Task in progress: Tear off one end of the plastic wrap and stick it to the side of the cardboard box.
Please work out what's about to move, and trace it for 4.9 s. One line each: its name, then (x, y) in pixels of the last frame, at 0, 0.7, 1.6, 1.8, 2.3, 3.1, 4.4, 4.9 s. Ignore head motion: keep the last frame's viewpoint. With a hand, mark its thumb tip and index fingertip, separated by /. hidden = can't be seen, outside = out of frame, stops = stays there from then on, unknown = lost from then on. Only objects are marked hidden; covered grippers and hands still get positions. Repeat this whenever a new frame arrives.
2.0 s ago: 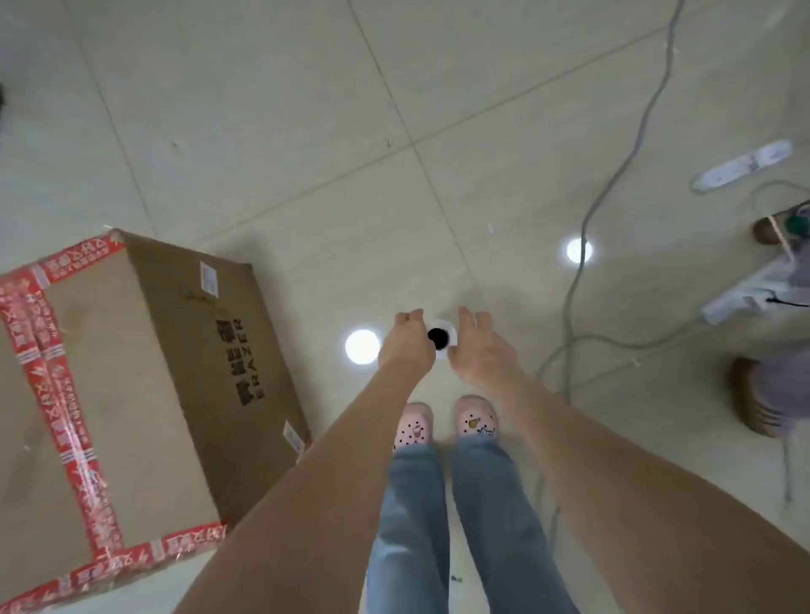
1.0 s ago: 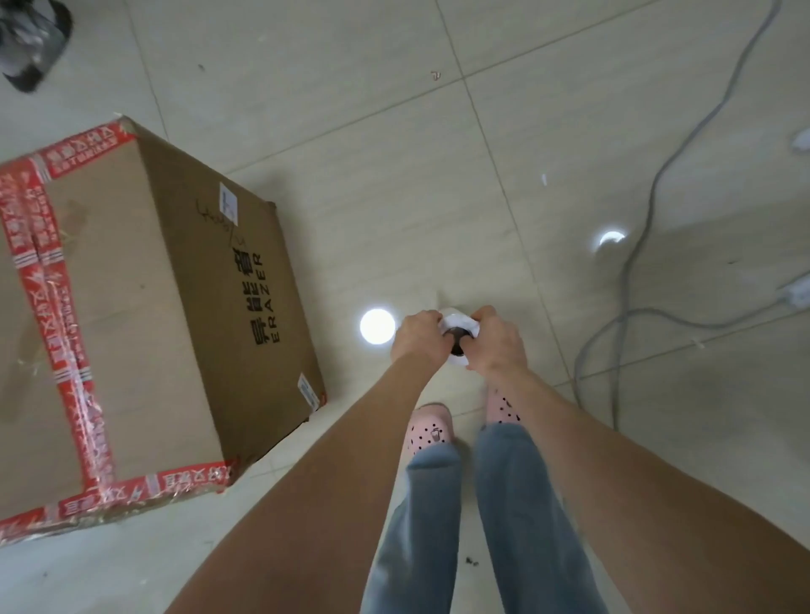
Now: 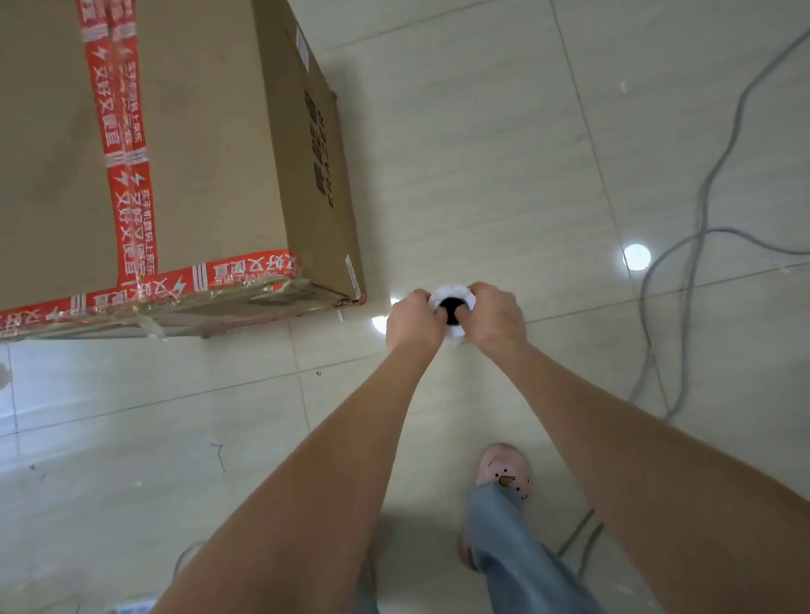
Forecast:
roll of clear plastic wrap: (452, 311) (439, 322) (435, 329) (433, 331) (448, 317) (450, 311) (440, 315) (424, 310)
left hand: (433, 311)/(435, 310) (403, 330)/(408, 313) (427, 349)/(407, 291) (442, 345)/(430, 300) (458, 316)/(452, 281) (432, 317)/(430, 290) (362, 296)/(367, 297) (324, 307)/(324, 299)
right hand: (466, 306)/(466, 304) (452, 327)/(460, 307) (419, 336)/(459, 286) (421, 331)/(452, 285) (428, 301)/(462, 271) (451, 303)/(477, 299) (430, 286)/(444, 271) (405, 283)/(438, 261)

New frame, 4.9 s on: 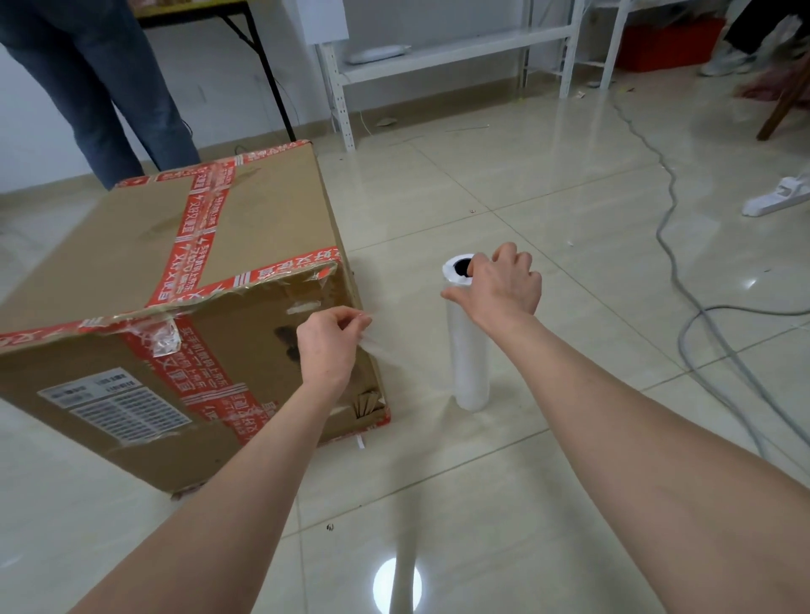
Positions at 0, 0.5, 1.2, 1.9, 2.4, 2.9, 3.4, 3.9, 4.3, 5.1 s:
roll of clear plastic wrap: (468, 339) (467, 336) (471, 350) (463, 359) (466, 341) stops
left hand: (364, 313)/(363, 311) (340, 316)/(341, 315) (319, 324)/(321, 321) (285, 326)/(293, 326) (279, 314)/(284, 309) (262, 287)/(247, 278) (293, 341)/(327, 313) (299, 339)/(339, 318) (307, 345)/(341, 320) (303, 346)/(333, 319)
right hand: (447, 286)/(475, 267) (461, 282)/(472, 269) (466, 296)/(472, 284) (443, 296)/(460, 272) (343, 311)/(352, 319) (323, 287)/(356, 292) (358, 279)/(374, 267) (403, 389)/(415, 409) (360, 411)/(359, 418) (318, 424)/(318, 430)

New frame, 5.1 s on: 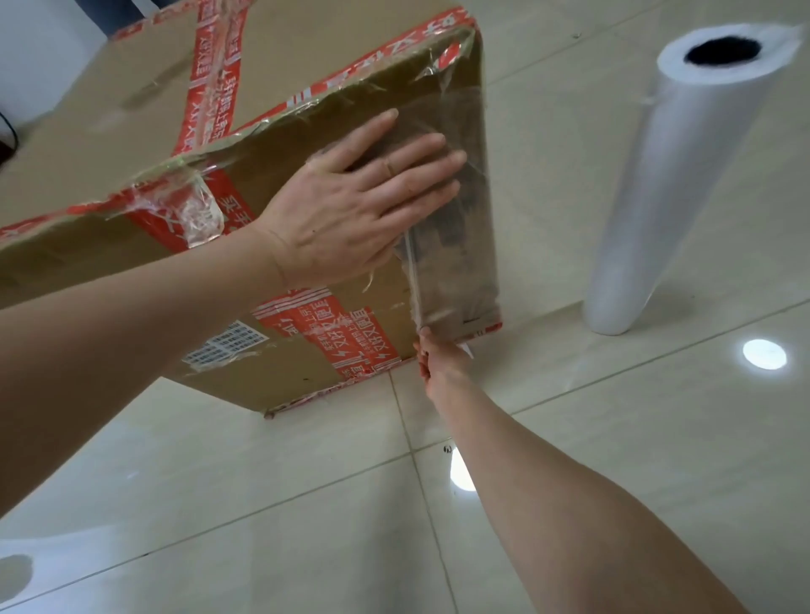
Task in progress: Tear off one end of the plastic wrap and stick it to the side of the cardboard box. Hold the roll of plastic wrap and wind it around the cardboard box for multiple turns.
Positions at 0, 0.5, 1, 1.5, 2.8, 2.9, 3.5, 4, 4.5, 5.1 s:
roll of clear plastic wrap: (663, 192) (663, 192) (663, 192) (663, 192) (663, 192) (663, 192) (663, 192) (670, 208) (577, 106) (545, 94)
left hand: (409, 219)/(457, 165) (476, 332)/(514, 310) (435, 350)/(479, 322) (432, 355)/(470, 323) (584, 144)/(597, 132) (611, 42)/(634, 32) outside (666, 94)/(657, 118) (556, 23)/(556, 48) (518, 8)/(529, 23)
right hand: (417, 333)/(419, 341) (502, 333)/(515, 321) (520, 339)/(537, 314) (526, 366)/(538, 336) (675, 169)/(640, 136) (751, 64)/(695, 41) outside (704, 87)/(705, 99) outside/(597, 3) outside/(560, 12)

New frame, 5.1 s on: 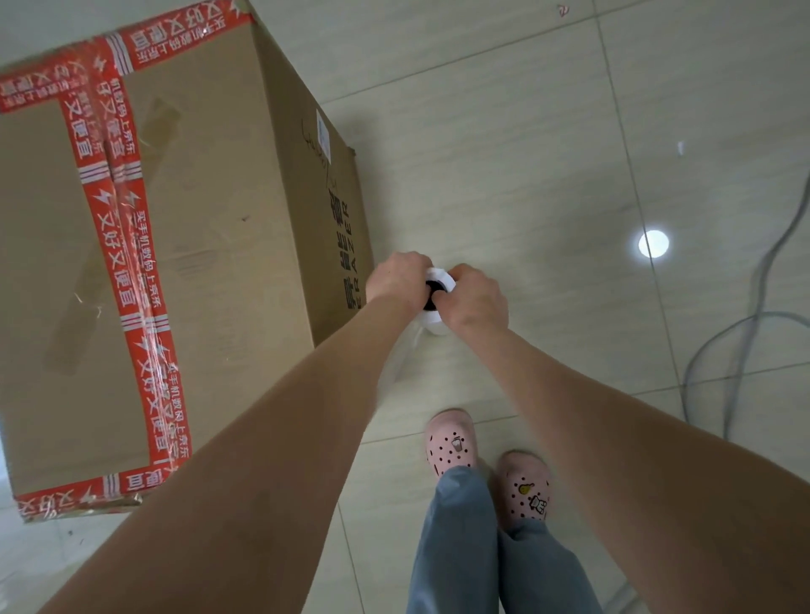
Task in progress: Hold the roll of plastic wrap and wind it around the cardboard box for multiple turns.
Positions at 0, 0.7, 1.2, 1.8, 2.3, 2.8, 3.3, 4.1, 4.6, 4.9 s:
roll of clear plastic wrap: (435, 300) (424, 268) (434, 222) (431, 191) (412, 156) (426, 140) (391, 89) (375, 42) (343, 1) (311, 20)
left hand: (414, 279)/(424, 280) (401, 253)/(400, 243) (416, 203)/(405, 202) (407, 161)/(412, 163) (396, 134)/(382, 133) (395, 99)/(398, 101) (371, 59)/(363, 84) (354, 3)/(349, 8) outside outside
right hand: (444, 290)/(446, 288) (422, 275)/(428, 263) (449, 197)/(453, 189) (437, 153)/(430, 149) (423, 129)/(430, 121) (423, 116)/(438, 108) (389, 54)/(403, 50) outside/(376, 0) outside outside

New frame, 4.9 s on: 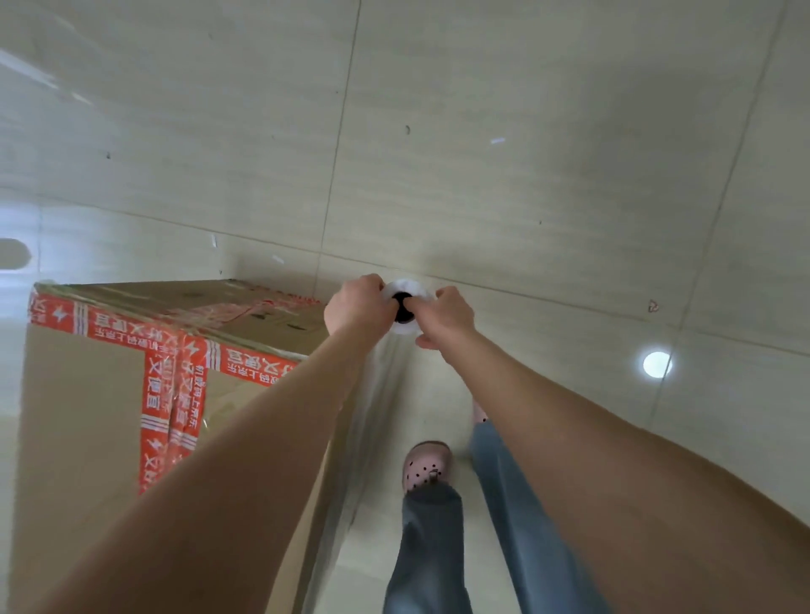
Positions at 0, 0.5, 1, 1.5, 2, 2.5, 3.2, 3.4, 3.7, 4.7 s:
roll of clear plastic wrap: (404, 308) (367, 296) (346, 275) (319, 261) (294, 205) (273, 202) (177, 196) (176, 219) (170, 216) (99, 194)
left hand: (386, 299)/(381, 297) (353, 293)/(338, 291) (325, 265)/(320, 262) (302, 251)/(300, 236) (282, 207)/(282, 226) (256, 200)/(258, 188) (174, 206)/(182, 219) (169, 224)/(168, 237) (151, 218)/(147, 213) (91, 205)/(86, 213)
right hand: (409, 302)/(431, 296) (370, 295)/(381, 282) (346, 271)/(371, 248) (322, 246)/(323, 233) (293, 201)/(314, 188) (270, 189)/(267, 187) (175, 173)/(164, 178) (170, 203)/(175, 190) (161, 211)/(172, 192) (91, 176)/(87, 178)

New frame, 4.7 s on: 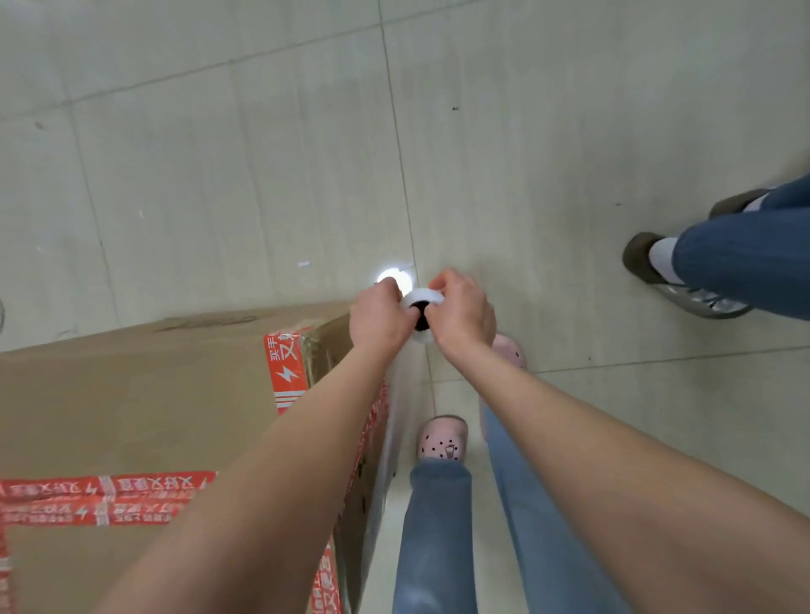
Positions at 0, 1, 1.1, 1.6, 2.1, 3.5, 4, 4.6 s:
roll of clear plastic wrap: (421, 315) (357, 247) (347, 247) (292, 246) (269, 246) (173, 219) (153, 216) (119, 223)
left hand: (406, 306)/(397, 305) (340, 246)/(331, 245) (326, 247)/(317, 246) (283, 248)/(265, 253) (250, 239)/(247, 230) (169, 225)/(186, 241) (130, 227)/(131, 223) (96, 233)/(97, 226)
right hand: (438, 302)/(434, 287) (366, 248)/(372, 226) (352, 248)/(361, 227) (302, 238)/(312, 225) (264, 238)/(291, 212) (169, 203)/(170, 191) (146, 203)/(148, 196) (110, 220)/(121, 209)

